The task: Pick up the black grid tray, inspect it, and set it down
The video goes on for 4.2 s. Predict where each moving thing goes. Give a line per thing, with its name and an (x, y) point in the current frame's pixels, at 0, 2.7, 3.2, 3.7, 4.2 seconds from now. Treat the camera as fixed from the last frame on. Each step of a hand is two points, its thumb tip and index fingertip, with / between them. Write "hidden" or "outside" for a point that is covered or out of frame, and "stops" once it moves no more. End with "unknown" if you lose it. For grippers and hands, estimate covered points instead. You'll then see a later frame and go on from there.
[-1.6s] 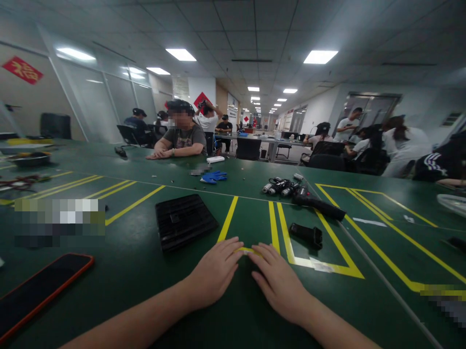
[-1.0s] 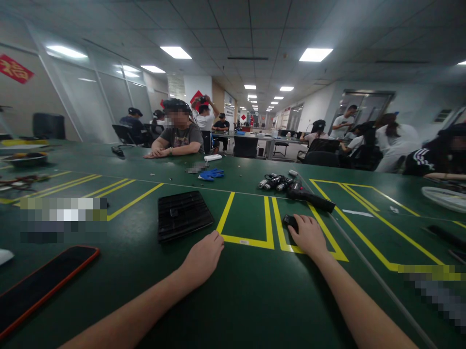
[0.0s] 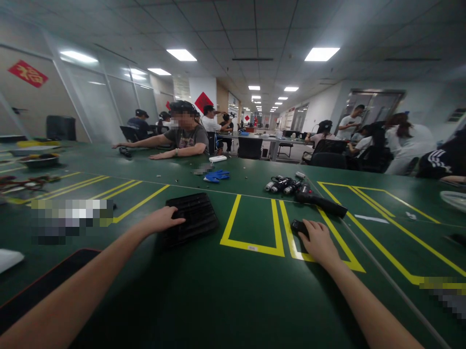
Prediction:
black grid tray: (191, 217) (270, 277) (271, 276) (230, 222) (195, 215)
small black plastic stand post: (301, 230) hidden hidden (281, 241) (296, 237)
left hand: (184, 220)/(177, 215) (244, 262)/(237, 268) (235, 254)/(233, 251) (218, 230)/(212, 222) (196, 207)/(201, 205)

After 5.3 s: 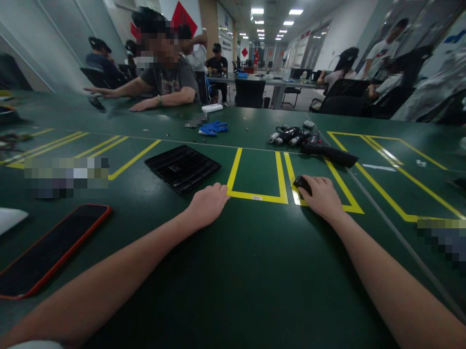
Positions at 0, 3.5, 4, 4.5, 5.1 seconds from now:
black grid tray: (183, 168) (270, 215) (271, 214) (240, 183) (183, 170)
small black plastic stand post: (303, 184) hidden hidden (291, 188) (319, 187)
left hand: (231, 197)/(226, 198) (246, 205)/(240, 211) (246, 210)/(243, 197) (224, 189)/(218, 181) (197, 171)/(203, 167)

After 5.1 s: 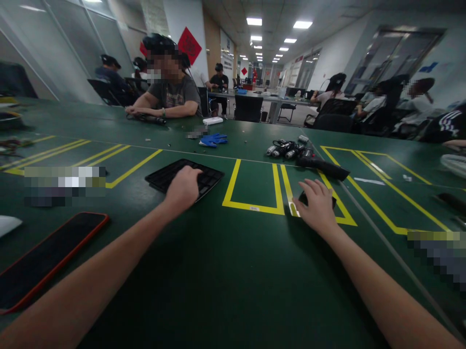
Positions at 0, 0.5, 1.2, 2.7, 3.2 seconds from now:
black grid tray: (185, 180) (186, 181) (186, 181) (225, 186) (258, 215)
small black plastic stand post: (313, 200) (318, 201) (311, 197) (281, 203) hidden
left hand: (198, 181)/(204, 177) (241, 217)/(250, 208) (243, 217)/(242, 206) (218, 190)/(210, 187) (246, 217)/(244, 206)
right hand: (293, 199)/(295, 185) (273, 210)/(269, 196) (306, 197)/(312, 190) (277, 209)/(276, 196) (258, 225)/(254, 211)

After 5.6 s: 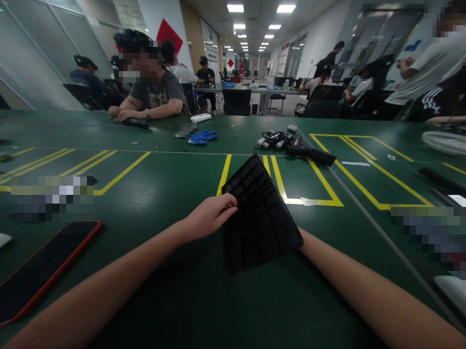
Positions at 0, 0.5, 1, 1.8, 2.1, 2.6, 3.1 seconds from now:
black grid tray: (258, 217) (259, 217) (234, 191) (178, 179) (178, 179) (178, 179) (170, 175)
small black plastic stand post: hidden hidden (276, 191) (318, 185) (318, 185) (310, 182) (309, 183)
left hand: (236, 210)/(235, 212) (240, 217)/(239, 204) (219, 197)/(215, 189) (214, 188)/(226, 177) (243, 194)/(249, 186) (246, 204)/(252, 197) (207, 171)/(207, 170)

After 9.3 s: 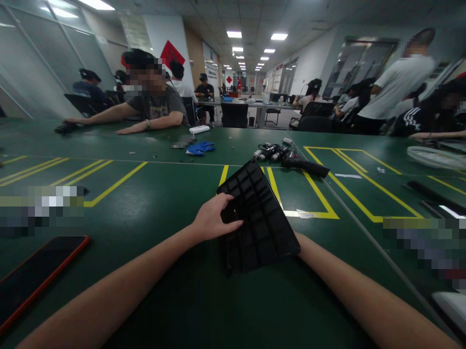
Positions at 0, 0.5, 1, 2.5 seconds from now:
black grid tray: (255, 219) (174, 187) stops
left hand: (240, 218)/(232, 198) (178, 186)/(160, 192) (227, 204)/(240, 194) (176, 178)/(169, 179)

